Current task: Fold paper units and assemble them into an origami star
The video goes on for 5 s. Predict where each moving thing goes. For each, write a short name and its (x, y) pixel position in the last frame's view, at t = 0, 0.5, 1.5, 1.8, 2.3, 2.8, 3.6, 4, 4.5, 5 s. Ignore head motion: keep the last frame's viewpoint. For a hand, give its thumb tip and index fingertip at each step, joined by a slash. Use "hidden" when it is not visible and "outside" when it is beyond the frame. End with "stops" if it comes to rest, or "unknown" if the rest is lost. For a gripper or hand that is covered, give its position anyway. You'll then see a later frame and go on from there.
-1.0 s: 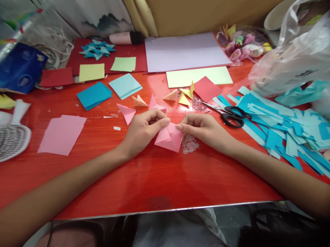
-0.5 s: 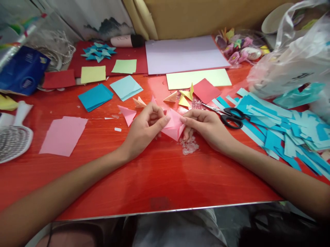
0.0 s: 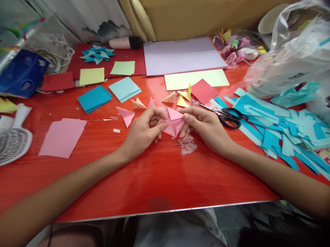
pink folded paper unit: (174, 122) (172, 122) (173, 119) (173, 121) (174, 122) (174, 122) (171, 129) (173, 127) (175, 125) (178, 122)
left hand: (169, 124)/(165, 121) (169, 123)/(164, 118) (169, 121)/(168, 120) (169, 122)/(169, 121) (164, 119)/(168, 121) (166, 118)/(168, 118) (168, 120)/(170, 118) (169, 125)/(176, 107) (173, 126)/(174, 119) (174, 126)/(172, 126)
right hand: (182, 114)/(177, 115) (179, 121)/(171, 119) (185, 115)/(174, 116) (179, 119)/(173, 118) (184, 120)/(177, 117) (182, 118)/(176, 115) (173, 131)/(178, 129) (176, 125)/(179, 131) (181, 118)/(180, 121) (189, 110)/(177, 114)

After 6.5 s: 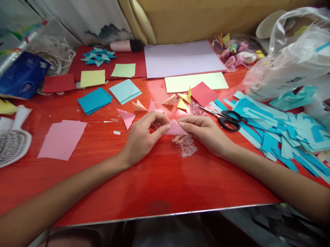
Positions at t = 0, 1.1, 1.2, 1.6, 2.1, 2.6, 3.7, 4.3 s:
pink folded paper unit: (176, 128) (175, 136) (175, 136) (175, 137) (176, 136) (175, 135) (172, 129) (172, 121)
left hand: (169, 126)/(168, 125) (171, 130)/(172, 129) (172, 130)/(172, 129) (172, 131)/(172, 131) (172, 130)/(171, 130) (174, 130)/(170, 135) (173, 132)/(170, 133) (168, 123)/(163, 132)
right hand: (178, 125)/(172, 127) (177, 130)/(172, 135) (177, 130)/(172, 136) (177, 131)/(173, 137) (177, 129)/(175, 135) (174, 133)/(177, 138) (173, 135)/(180, 138) (178, 121)/(186, 130)

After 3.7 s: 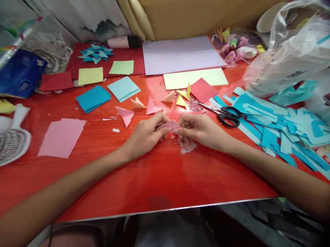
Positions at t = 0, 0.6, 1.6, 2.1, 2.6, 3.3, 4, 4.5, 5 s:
pink folded paper unit: (171, 126) (171, 117) (172, 120) (172, 123) (172, 122) (172, 129) (173, 123) stops
left hand: (172, 128)/(169, 130) (167, 120)/(162, 128) (167, 120)/(165, 117) (168, 124)/(165, 121) (167, 122)/(166, 120) (174, 127)/(171, 128) (168, 124)/(171, 122) (171, 124)/(171, 125) (172, 127)/(166, 124)
right hand: (172, 132)/(180, 134) (177, 117)/(185, 127) (180, 117)/(178, 116) (177, 122)/(177, 120) (179, 119)/(176, 119) (172, 129)/(174, 128) (178, 122)/(176, 122) (179, 122)/(175, 122) (176, 123)/(177, 116)

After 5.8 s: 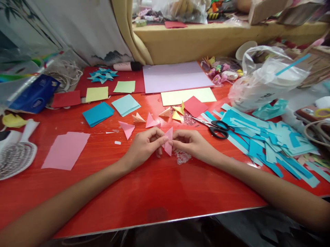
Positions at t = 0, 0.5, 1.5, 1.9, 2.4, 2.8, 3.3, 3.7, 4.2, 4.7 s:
pink folded paper unit: (169, 141) (166, 136) (161, 134) (166, 136) (168, 136) (167, 138) (167, 143) (165, 140) (163, 139) (163, 135)
left hand: (169, 138)/(165, 143) (166, 135)/(160, 144) (164, 133)/(162, 130) (165, 132)/(165, 135) (165, 134)/(164, 139) (164, 135)/(160, 145) (169, 141)/(164, 150) (165, 137)/(164, 146) (160, 133)/(153, 142) (156, 131)/(153, 137)
right hand: (168, 143)/(174, 148) (168, 143)/(167, 146) (171, 134)/(167, 131) (170, 139)/(165, 140) (170, 139)/(171, 148) (170, 141)/(172, 150) (168, 146)/(174, 157) (168, 143)/(173, 153) (166, 146)/(168, 155) (169, 140)/(171, 151)

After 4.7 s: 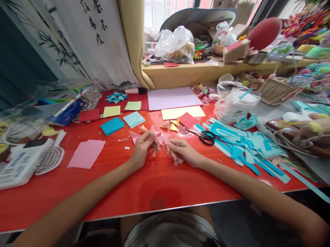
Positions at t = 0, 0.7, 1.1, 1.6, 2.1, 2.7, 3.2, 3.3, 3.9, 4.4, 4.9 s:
yellow folded paper unit: (173, 128) (174, 129) (174, 130) (171, 140) (173, 136) (173, 136) (174, 138) stops
left hand: (158, 136)/(156, 141) (159, 141)/(156, 146) (161, 143)/(158, 147) (165, 139)/(162, 133) (162, 136)/(165, 141) (164, 137)/(164, 141) (164, 138)/(164, 142) (164, 138)/(164, 142) (164, 139)/(165, 142) stops
right hand: (167, 143)/(169, 152) (173, 133)/(170, 124) (174, 131)/(173, 133) (168, 142)/(168, 138) (172, 139)/(172, 136) (172, 139)/(173, 136) (172, 142)/(174, 139) stops

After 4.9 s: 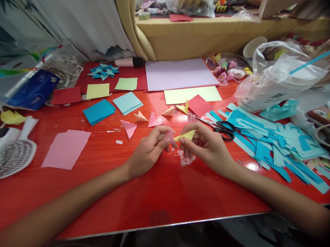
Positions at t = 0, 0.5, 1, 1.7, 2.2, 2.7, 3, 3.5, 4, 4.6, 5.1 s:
pink folded paper unit: (169, 137) (169, 137) (170, 135) (169, 136) (167, 140) (169, 141) (165, 140) (164, 143) (164, 144) (156, 135) (154, 134)
yellow folded paper unit: (186, 136) (183, 135) (181, 134) (181, 136) (178, 142) (181, 142) (176, 137) (175, 141) (176, 143) (166, 130) (165, 129)
peach folded paper unit: (169, 111) (169, 111) (169, 111) (169, 111) (169, 111) (169, 111) (169, 111) (166, 119) (164, 119) (172, 124) (172, 124)
left hand: (171, 139)/(172, 137) (173, 137)/(171, 140) (173, 136)/(170, 141) (174, 138)/(169, 145) (176, 142)/(170, 152) (176, 144)/(170, 149) (178, 146)/(174, 138) (179, 145)/(170, 143) (177, 148)/(170, 147) (168, 133)/(170, 136) (168, 133)/(168, 137)
right hand: (180, 140)/(182, 137) (179, 139)/(178, 133) (179, 135)/(181, 143) (178, 137)/(179, 145) (174, 143)/(178, 154) (185, 122)/(180, 127) (176, 122)/(173, 109) (175, 119)/(171, 121) (168, 128)/(160, 109) (175, 121)/(175, 119) (174, 129)/(170, 117)

